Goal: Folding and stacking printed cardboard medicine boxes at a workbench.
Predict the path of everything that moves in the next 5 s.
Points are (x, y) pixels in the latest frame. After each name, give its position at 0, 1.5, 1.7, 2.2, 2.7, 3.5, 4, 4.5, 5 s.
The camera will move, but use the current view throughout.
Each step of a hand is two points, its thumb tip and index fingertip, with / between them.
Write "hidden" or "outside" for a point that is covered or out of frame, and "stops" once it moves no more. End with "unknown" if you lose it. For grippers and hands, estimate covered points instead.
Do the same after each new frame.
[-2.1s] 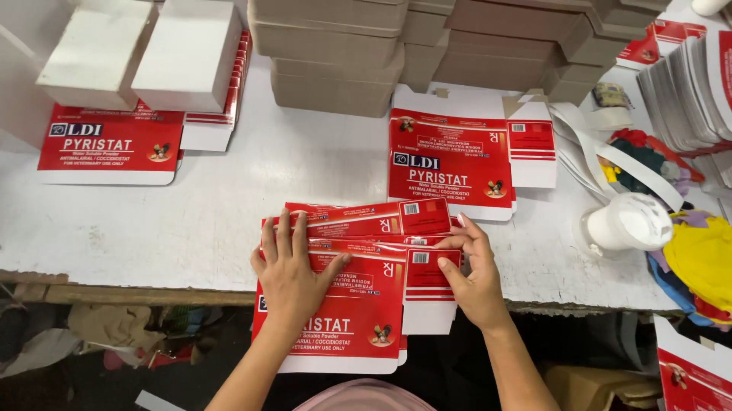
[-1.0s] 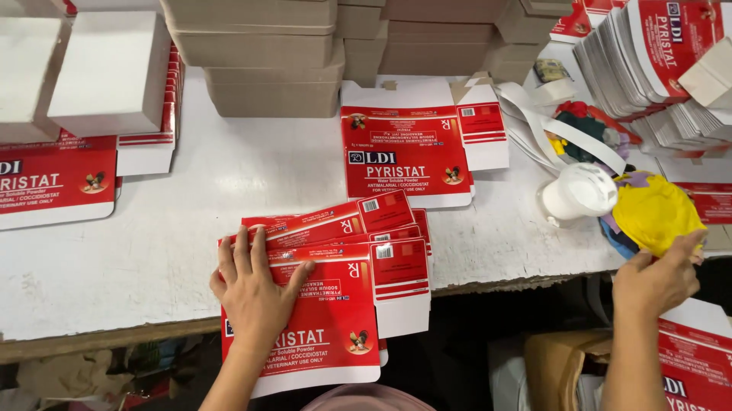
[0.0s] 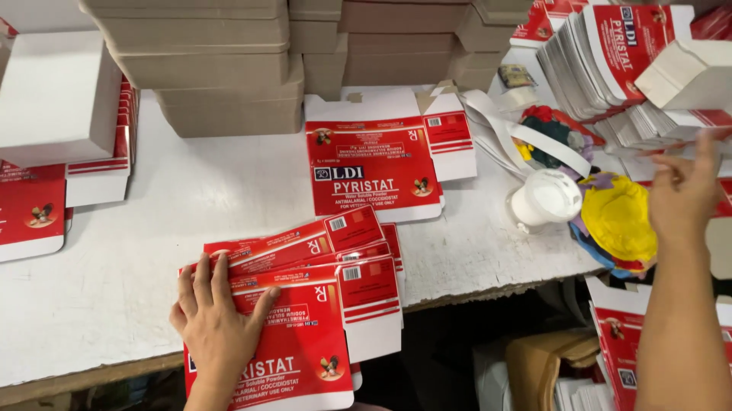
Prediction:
yellow and multicolored cloth rags: (618, 220) (633, 226) (706, 197) (626, 228) (523, 241) (270, 274) outside outside outside
red Pyristat carton: (288, 340) (288, 340) (288, 340) (288, 340) (284, 346) (254, 341) stops
left hand: (276, 291)/(219, 259) (276, 296)/(219, 265) (275, 297)/(219, 265) (274, 299)/(217, 267) (286, 293)/(278, 282) (253, 289)/(223, 249) outside outside (64, 376)/(26, 384)
right hand: (663, 174)/(697, 144) (660, 213)/(687, 207) outside (650, 234)/(710, 232) unknown

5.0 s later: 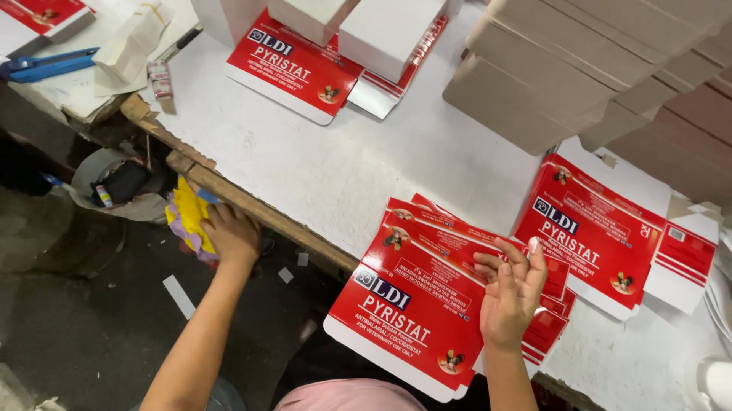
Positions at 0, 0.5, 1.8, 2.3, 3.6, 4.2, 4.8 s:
yellow and multicolored cloth rags: (192, 217) (223, 233) stops
red Pyristat carton: (428, 306) (428, 306) (460, 348) (466, 353) stops
red Pyristat carton: (604, 234) (604, 234) (604, 234) (609, 243) (501, 353) (456, 361) (506, 382)
left hand: (251, 214)/(231, 202) (251, 223)/(235, 205) (486, 336)/(520, 304) (497, 352)/(508, 313) (463, 319)/(466, 288) (412, 265)/(422, 253) (475, 284)/(461, 256)
right hand: (507, 264)/(531, 236) (496, 268)/(530, 239) (565, 329)/(640, 319) (683, 267)/outside outside (601, 404)/(641, 350) outside/(628, 366)

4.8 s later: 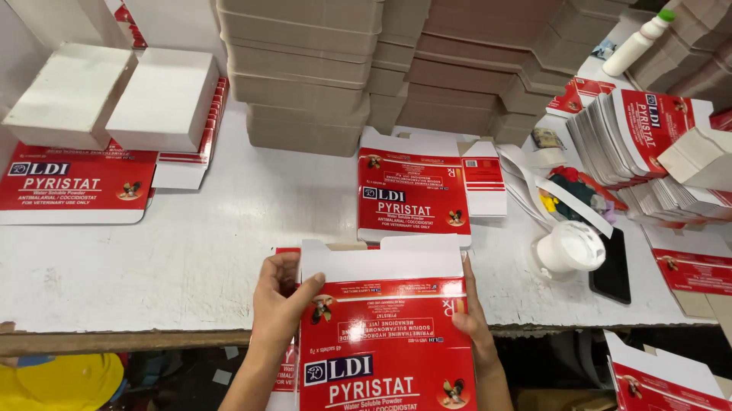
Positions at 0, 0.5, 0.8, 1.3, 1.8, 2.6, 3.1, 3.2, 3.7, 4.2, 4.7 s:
red Pyristat carton: (387, 337) (373, 352) (352, 341) (351, 337) (350, 331) (358, 334) stops
left hand: (319, 276)/(303, 260) (287, 276)/(295, 298) (287, 285)/(287, 269) (331, 318)/(294, 264) (334, 317)/(290, 264) (343, 327)/(293, 272) (344, 328)/(293, 272) (344, 328)/(293, 273) (341, 329)/(288, 273) (340, 329)/(291, 275) (339, 326)/(285, 278)
right hand: (461, 319)/(456, 268) (485, 304)/(440, 282) (438, 304)/(449, 273) (438, 295)/(465, 251) (436, 290)/(467, 254) (545, 263)/(571, 247) (549, 262)/(572, 248) (546, 263)/(573, 245) (574, 264)/(580, 248) (444, 297)/(451, 264) (347, 300)/(333, 267)

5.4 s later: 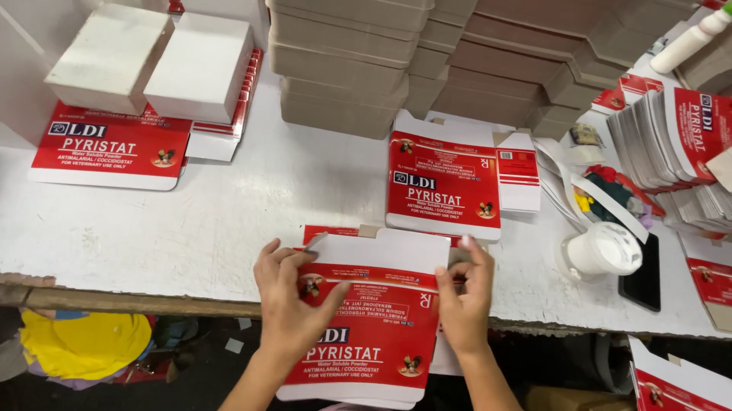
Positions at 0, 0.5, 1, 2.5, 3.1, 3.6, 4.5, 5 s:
red Pyristat carton: (368, 317) (395, 334) (362, 328) (366, 315) (327, 231) stops
red Pyristat carton: (455, 175) (455, 175) (455, 175) (455, 175) (455, 175) (451, 183) (385, 310) (360, 317)
left hand: (347, 291)/(310, 260) (335, 275)/(337, 262) (344, 286)/(315, 248) (362, 282)/(323, 259) (363, 320)/(387, 291) (367, 318)/(386, 290) (314, 265)/(331, 265) (286, 277)/(313, 275)
right hand: (438, 271)/(464, 238) (466, 265)/(484, 231) (389, 247)/(401, 214) (470, 269)/(481, 248) (461, 242)/(480, 194) (483, 229)/(468, 191) (468, 353)/(467, 324) (483, 299)/(513, 245)

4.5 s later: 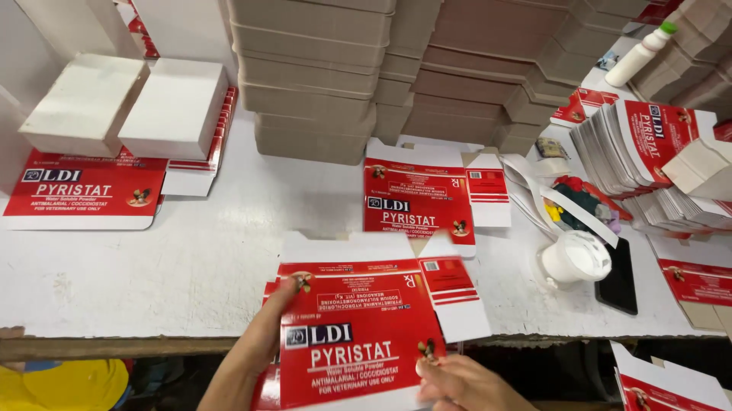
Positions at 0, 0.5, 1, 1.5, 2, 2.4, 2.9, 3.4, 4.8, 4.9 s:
red Pyristat carton: (372, 322) (348, 331) (351, 342) (395, 348) (357, 339) (360, 335) (356, 335) (356, 337) (393, 350) (377, 349)
left hand: (297, 282)/(316, 282) (269, 297)/(298, 292) (286, 293)/(295, 279) (326, 289)/(331, 297) (299, 305)/(290, 265) (339, 318)/(289, 265) (337, 319)/(291, 275) (338, 316)/(288, 273) (338, 297)/(337, 291) (325, 297)/(323, 297)
right hand: (454, 358)/(450, 330) (465, 303)/(491, 248) (471, 308)/(491, 266) (471, 332)/(454, 294) (443, 307)/(472, 257) (450, 299)/(489, 253) (441, 299)/(454, 260) (357, 307)/(343, 268) (469, 285)/(478, 255) (446, 285)/(449, 257)

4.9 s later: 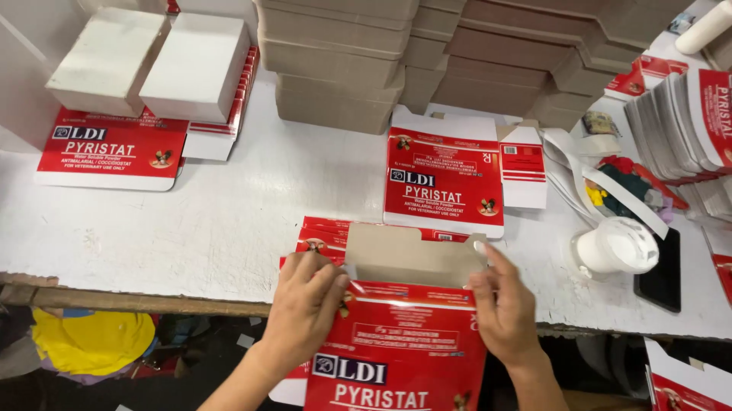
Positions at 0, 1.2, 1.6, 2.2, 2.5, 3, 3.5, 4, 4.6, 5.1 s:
red Pyristat carton: (395, 337) (373, 315) (371, 317) (375, 316) (371, 318) (382, 335) (364, 316) stops
left hand: (345, 279)/(343, 279) (364, 293)/(321, 243) (366, 292)/(322, 239) (355, 284)/(331, 238) (322, 283)/(345, 270) (360, 282)/(339, 259) (401, 326)/(389, 258) (401, 326)/(392, 262) (401, 321)/(394, 270) (404, 313)/(400, 269)
right hand: (472, 278)/(479, 248) (459, 273)/(454, 246) (458, 256)/(450, 240) (477, 278)/(507, 238) (476, 280)/(505, 237) (495, 284)/(493, 250) (452, 268)/(463, 236) (453, 262)/(465, 224) (477, 232)/(473, 182) (520, 212)/(512, 181)

